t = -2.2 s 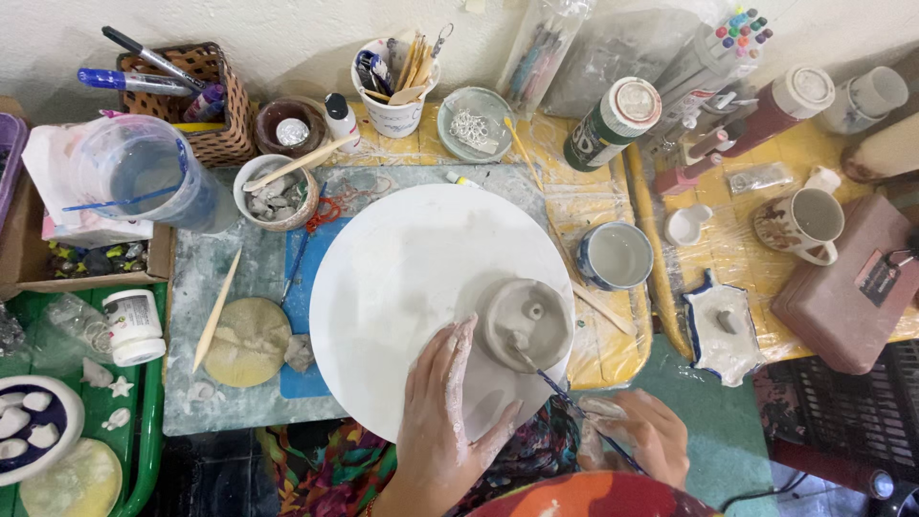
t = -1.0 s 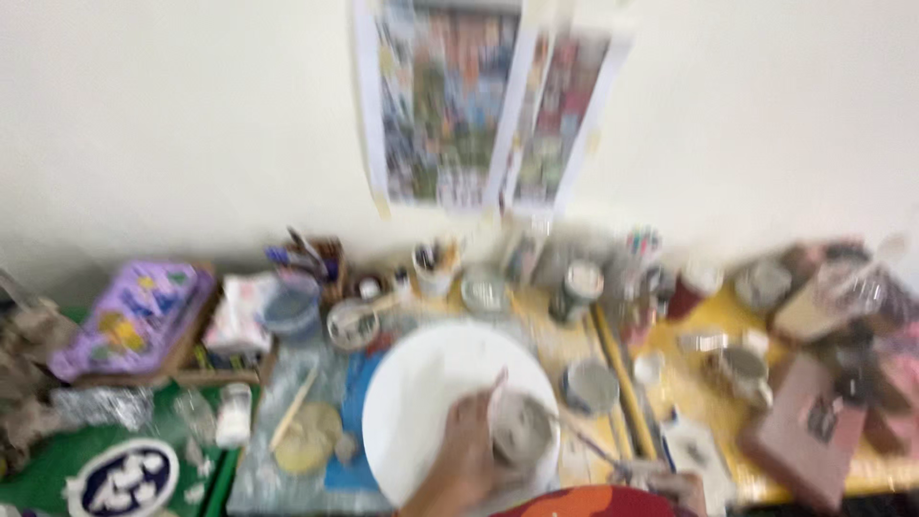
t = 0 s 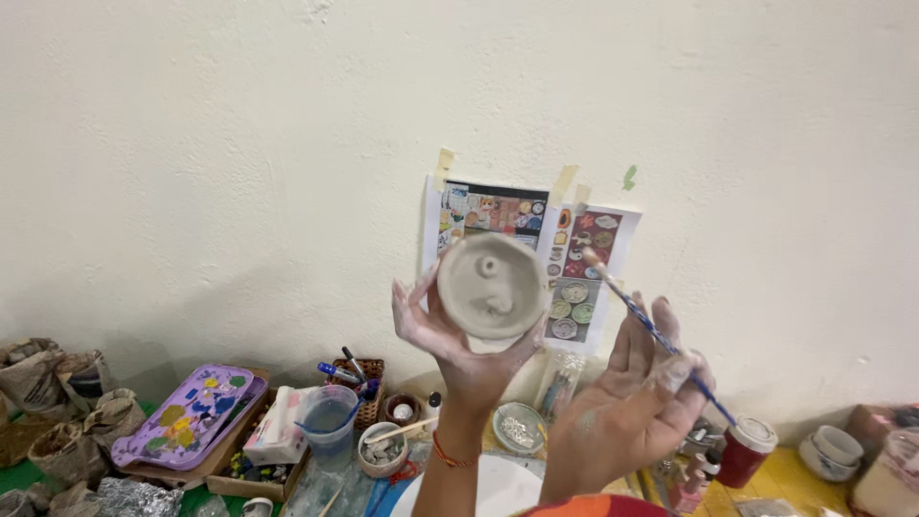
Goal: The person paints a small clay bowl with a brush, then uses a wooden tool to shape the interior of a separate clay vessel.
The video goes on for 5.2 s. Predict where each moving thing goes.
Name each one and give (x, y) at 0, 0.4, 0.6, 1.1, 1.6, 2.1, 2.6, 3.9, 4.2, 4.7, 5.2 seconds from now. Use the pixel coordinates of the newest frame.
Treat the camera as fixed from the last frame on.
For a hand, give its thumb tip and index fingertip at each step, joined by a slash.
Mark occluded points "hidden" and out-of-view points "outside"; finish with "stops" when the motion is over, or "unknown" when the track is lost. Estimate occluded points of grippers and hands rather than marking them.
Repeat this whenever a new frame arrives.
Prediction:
small gray clay bowl: (491, 286) (478, 291) (473, 287) (475, 293) (482, 299) (488, 304) (503, 311) stops
blue paintbrush: (661, 337) (639, 322) (645, 340) (616, 352) (630, 361) (654, 368) (655, 371) (664, 377) (643, 368) (637, 362) (665, 367)
left hand: (544, 319)/(399, 284) (535, 313)/(396, 312) (528, 312)/(407, 296) (529, 322)/(411, 314) (534, 327)/(422, 332) (542, 339)/(438, 334) (547, 350)/(444, 323) stops
right hand: (688, 365)/(681, 349) (667, 336)/(655, 327) (670, 349)/(660, 345) (643, 351)/(639, 344) (658, 361)/(649, 353) (702, 397)/(670, 362) (697, 403)/(670, 366) (702, 394)/(679, 370) (681, 393)/(657, 365) (689, 395)/(655, 361) (704, 404)/(680, 363)

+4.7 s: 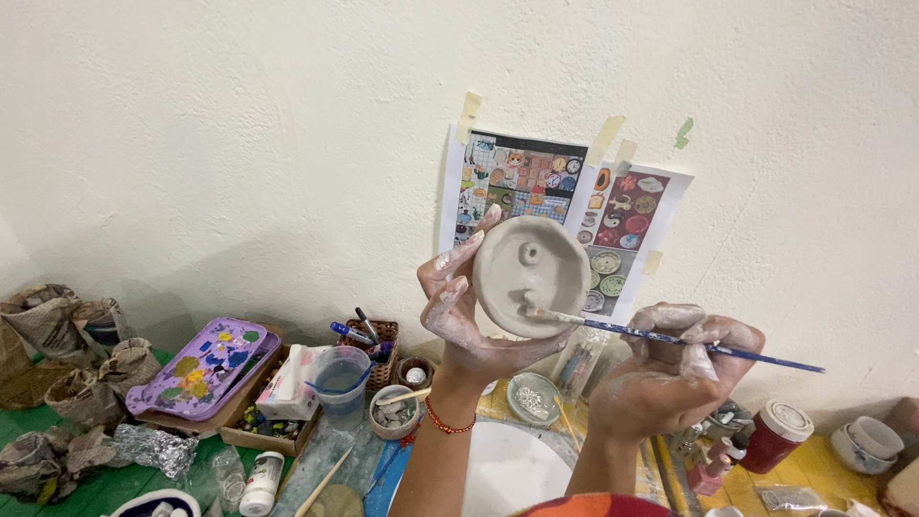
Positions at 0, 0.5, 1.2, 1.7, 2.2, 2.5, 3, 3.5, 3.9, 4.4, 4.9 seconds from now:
small gray clay bowl: (531, 277) (531, 275) (536, 278) (522, 279) (499, 289) (497, 292) (494, 291) stops
blue paintbrush: (675, 340) (709, 348) (700, 352) (690, 363) (677, 392) (665, 396) (686, 407) (596, 415) (584, 409) (612, 415) (584, 409)
left hand: (578, 325)/(469, 282) (578, 324)/(464, 282) (582, 328)/(475, 285) (566, 312)/(479, 258) (549, 293)/(470, 342) (552, 295)/(468, 325) (552, 299)/(464, 309) (548, 298)/(464, 312) (548, 300)/(462, 302) stops
right hand: (738, 381)/(694, 341) (757, 392)/(724, 345) (755, 396)/(713, 350) (742, 400)/(705, 366) (710, 436)/(710, 371) (704, 427)/(680, 381) (726, 461)/(700, 398) (644, 493)/(647, 419) (595, 467)/(606, 408) (666, 468)/(670, 411) (579, 442)/(593, 398)

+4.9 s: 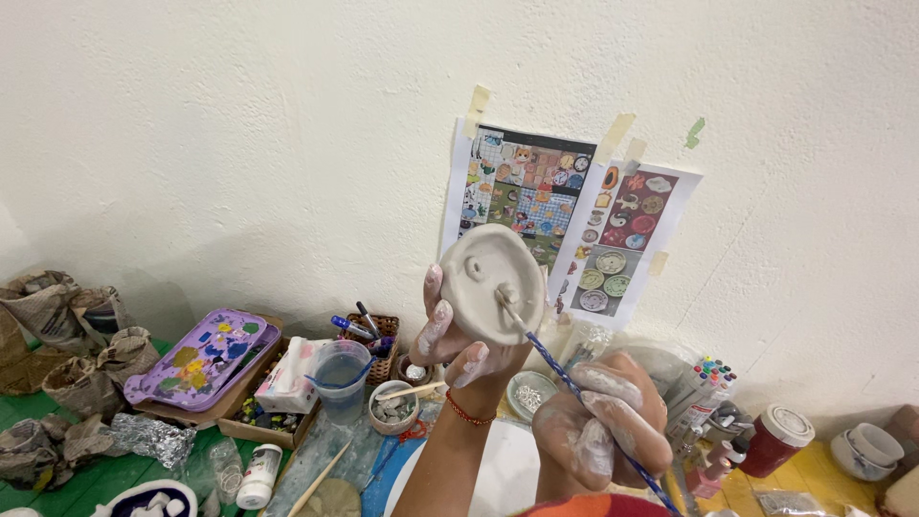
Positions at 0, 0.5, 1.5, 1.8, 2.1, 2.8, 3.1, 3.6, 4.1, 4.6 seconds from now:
small gray clay bowl: (492, 284) (493, 282) (500, 276) (526, 256) (518, 270) (517, 286) stops
blue paintbrush: (590, 405) (598, 401) (687, 424) (700, 319) (677, 330) (660, 369) (636, 355) (606, 349) (597, 362) (628, 361)
left hand: (552, 293)/(467, 289) (551, 291)/(468, 292) (556, 286)/(471, 274) (544, 310)/(469, 215) (451, 245)/(542, 220) (468, 242)/(551, 241) (464, 248)/(543, 240) (462, 242)/(551, 232) (454, 243)/(535, 239) (462, 241)/(555, 235)
right hand: (584, 438)/(599, 394) (607, 432)/(618, 395) (728, 408)/(731, 388) (731, 348)/(726, 337) (701, 340)/(695, 331) (657, 367)/(658, 362) (640, 354)/(646, 347) (606, 351)/(608, 335) (605, 367)/(605, 341) (631, 398)/(635, 348)

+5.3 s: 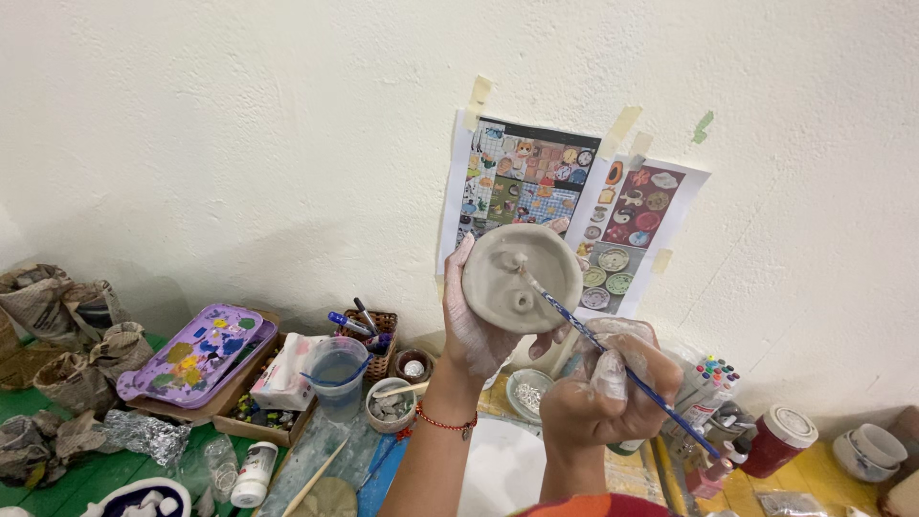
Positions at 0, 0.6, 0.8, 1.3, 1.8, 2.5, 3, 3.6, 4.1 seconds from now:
blue paintbrush: (616, 358) (665, 326) (665, 321) (683, 326) (662, 337) (678, 367) (661, 331) (672, 326) (678, 334)
left hand: (462, 233)/(547, 235) (467, 241)/(548, 243) (469, 241)/(543, 242) (476, 233)/(560, 251) (476, 236)/(565, 249) (475, 240)/(562, 229) (470, 246)/(549, 231) (466, 256)/(530, 239) (464, 259)/(524, 231)
right hand: (625, 392)/(621, 341) (692, 324)/(676, 322) (690, 311)/(668, 321) (698, 317)/(675, 324) (676, 325)/(659, 338) (696, 355)/(671, 361) (689, 324)/(670, 333) (696, 314)/(683, 335) (690, 314)/(682, 331)

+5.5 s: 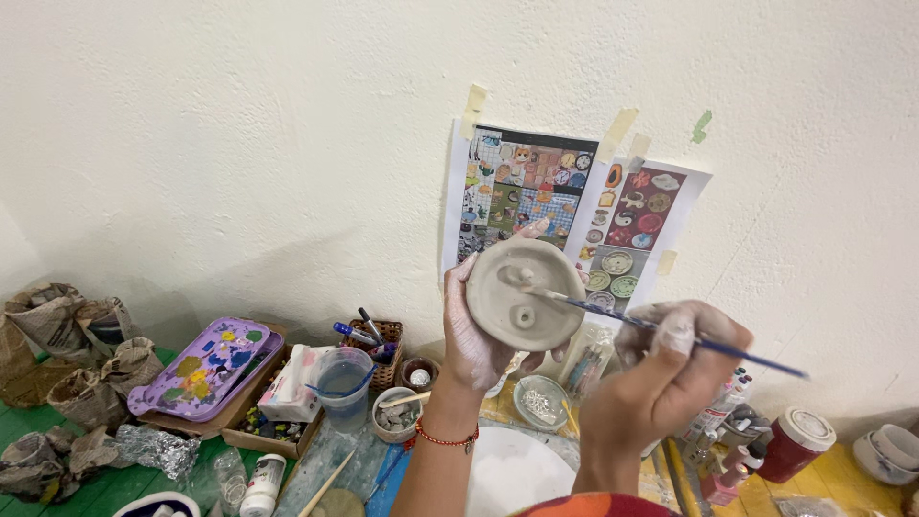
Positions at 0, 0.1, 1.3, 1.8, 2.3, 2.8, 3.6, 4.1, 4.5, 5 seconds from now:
small gray clay bowl: (526, 293) (525, 292) (456, 498) outside outside stops
blue paintbrush: (661, 332) (683, 346) (522, 494) (478, 489) (440, 495) (440, 495) (440, 495) (440, 495) hidden hidden
small lump of gray clay: hidden hidden (338, 505) (338, 505) hidden hidden (374, 449) (390, 418) stops
left hand: (469, 257)/(538, 229) (465, 258)/(535, 231) (436, 451)/(444, 438) (450, 493)/(453, 491) outside outside (409, 481)/(399, 442) (405, 430)/(401, 411) (396, 424)/(391, 413) (391, 422)/(389, 407)
right hand: (689, 317)/(674, 324) (710, 329)/(689, 337) (571, 445)/(577, 430) outside outside outside (463, 491)/(458, 461) (431, 429)/(424, 411) (420, 416)/(412, 402) (419, 416)/(409, 404)

